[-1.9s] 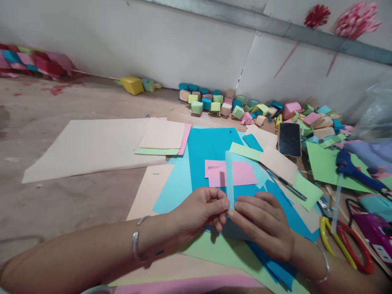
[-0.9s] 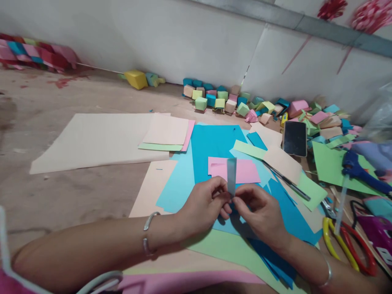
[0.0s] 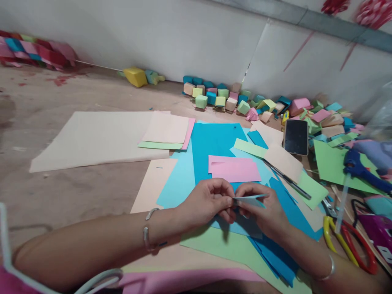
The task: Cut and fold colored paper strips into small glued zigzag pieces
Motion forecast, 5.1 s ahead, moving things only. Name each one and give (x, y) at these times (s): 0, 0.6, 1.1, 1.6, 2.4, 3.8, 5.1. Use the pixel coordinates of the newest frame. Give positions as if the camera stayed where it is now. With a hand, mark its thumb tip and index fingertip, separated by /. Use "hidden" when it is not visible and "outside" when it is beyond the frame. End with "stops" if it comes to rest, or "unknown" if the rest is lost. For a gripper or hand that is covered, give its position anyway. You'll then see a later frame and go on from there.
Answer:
light blue paper strip: (249, 198) (235, 234) (237, 245) (245, 184) (236, 179) (236, 225) (231, 223)
left hand: (240, 203)/(235, 200) (233, 201)/(232, 197) (238, 199)/(231, 193) (234, 194)/(231, 189) (234, 204)/(232, 193) (235, 203)/(233, 201) (238, 200)/(233, 203)

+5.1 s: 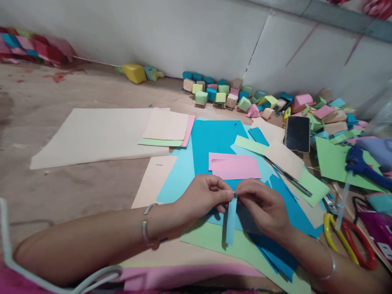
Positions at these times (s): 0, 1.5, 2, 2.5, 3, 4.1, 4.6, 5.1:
light blue paper strip: (231, 220) (246, 191) (241, 187) (243, 194) (242, 208) (230, 214) (239, 197) (241, 189)

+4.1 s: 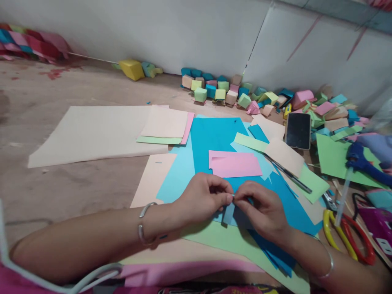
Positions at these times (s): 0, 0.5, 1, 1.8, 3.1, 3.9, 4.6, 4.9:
light blue paper strip: (229, 212) (239, 194) (240, 186) (242, 196) (233, 206) (234, 214) (237, 190) (236, 190)
left hand: (236, 201)/(235, 204) (237, 190)/(232, 192) (238, 192)/(234, 192) (236, 206)/(235, 203) (235, 201)/(233, 197) (234, 205)/(234, 208) (238, 191)/(234, 194) (238, 194)/(235, 195)
right hand: (239, 200)/(236, 205) (241, 198)/(235, 194) (238, 192)/(239, 193) (235, 198)/(241, 201) (240, 197)/(235, 199) (237, 201)/(240, 205) (238, 193)/(239, 195) (235, 193)/(239, 191)

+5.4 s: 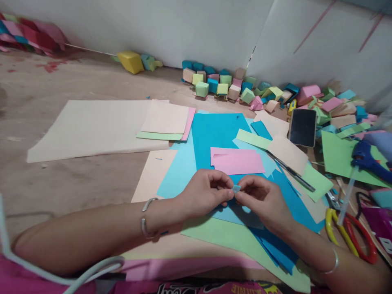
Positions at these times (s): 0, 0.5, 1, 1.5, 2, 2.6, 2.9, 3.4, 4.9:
light blue paper strip: (236, 189) (236, 192) (235, 194) (235, 193) (246, 222) (246, 243) (260, 252) (249, 259) (179, 150)
left hand: (237, 197)/(234, 194) (237, 199)/(234, 193) (240, 198)/(235, 193) (232, 196)/(236, 194) (244, 227)/(233, 224) (233, 244)/(217, 244) (252, 251)/(219, 247) (250, 273)/(211, 252) (225, 193)/(224, 198)
right hand: (234, 193)/(239, 192) (234, 196)/(239, 192) (242, 195)/(240, 200) (236, 196)/(234, 199) (247, 220)/(260, 237) (246, 243)/(262, 258) (247, 242)/(265, 251) (243, 248)/(260, 255) (235, 204)/(238, 212)

